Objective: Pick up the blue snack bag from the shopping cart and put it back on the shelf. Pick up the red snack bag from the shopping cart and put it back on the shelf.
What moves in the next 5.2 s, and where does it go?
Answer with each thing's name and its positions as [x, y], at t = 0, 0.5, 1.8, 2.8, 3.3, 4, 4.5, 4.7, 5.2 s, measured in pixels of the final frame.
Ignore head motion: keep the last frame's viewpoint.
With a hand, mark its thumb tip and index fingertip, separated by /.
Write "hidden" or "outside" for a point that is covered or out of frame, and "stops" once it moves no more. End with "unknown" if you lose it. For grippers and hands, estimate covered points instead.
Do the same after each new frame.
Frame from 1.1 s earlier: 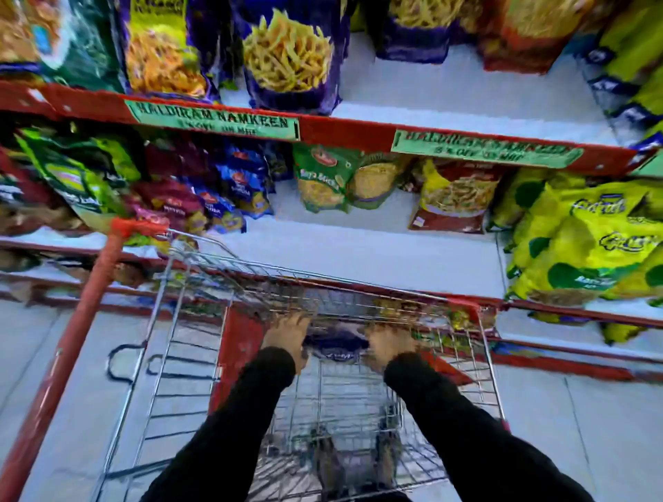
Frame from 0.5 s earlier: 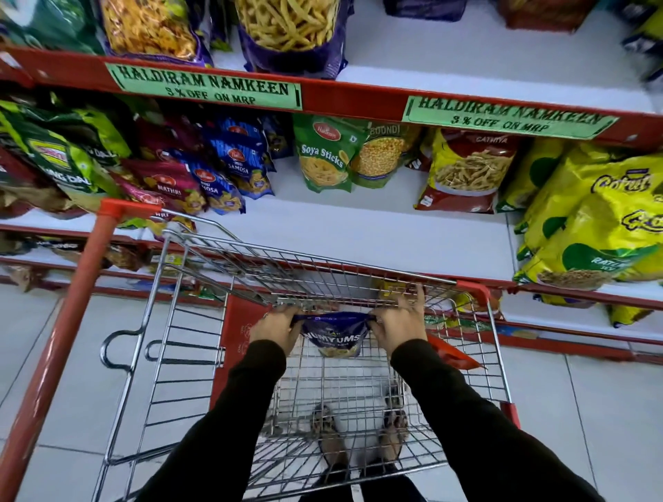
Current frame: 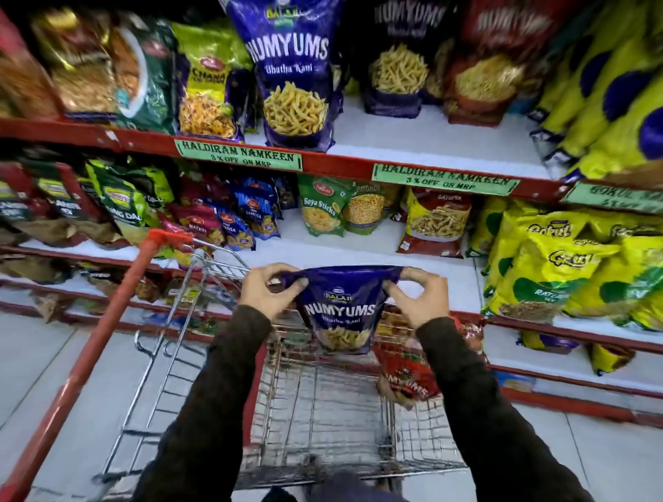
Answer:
blue Numyums snack bag: [341, 308] [413, 151] [419, 48] [425, 89] stops
red Numyums snack bag: [407, 375] [407, 375] [407, 375] [407, 375] [415, 367] [432, 364] [520, 269] [572, 198] [619, 71]
left hand: [306, 283]/[300, 279] [366, 75]/[340, 82] [367, 62]/[364, 78] [379, 219]/[394, 215] [368, 354]/[375, 339] [389, 336]/[378, 330] [453, 212]/[448, 210] [482, 132]/[483, 134] outside/[539, 4]
right hand: [384, 284]/[390, 282] [485, 95]/[495, 92] [454, 63]/[441, 77] [448, 239]/[452, 226] [437, 407]/[440, 376] [471, 363]/[475, 363] [561, 252]/[577, 250] [629, 167]/[647, 160] outside

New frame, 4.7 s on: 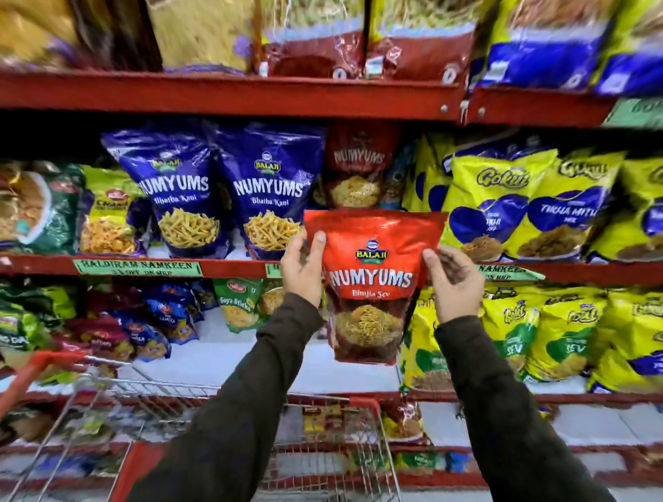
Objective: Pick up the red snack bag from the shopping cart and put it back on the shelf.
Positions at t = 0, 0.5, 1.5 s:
red Numyums snack bag: [369, 286] [394, 189] [374, 172]
left hand: [321, 238]/[323, 239] [343, 143]/[347, 154] [333, 184]/[329, 198]
right hand: [427, 254]/[432, 249] [432, 158]/[433, 157] [395, 181]/[386, 195]

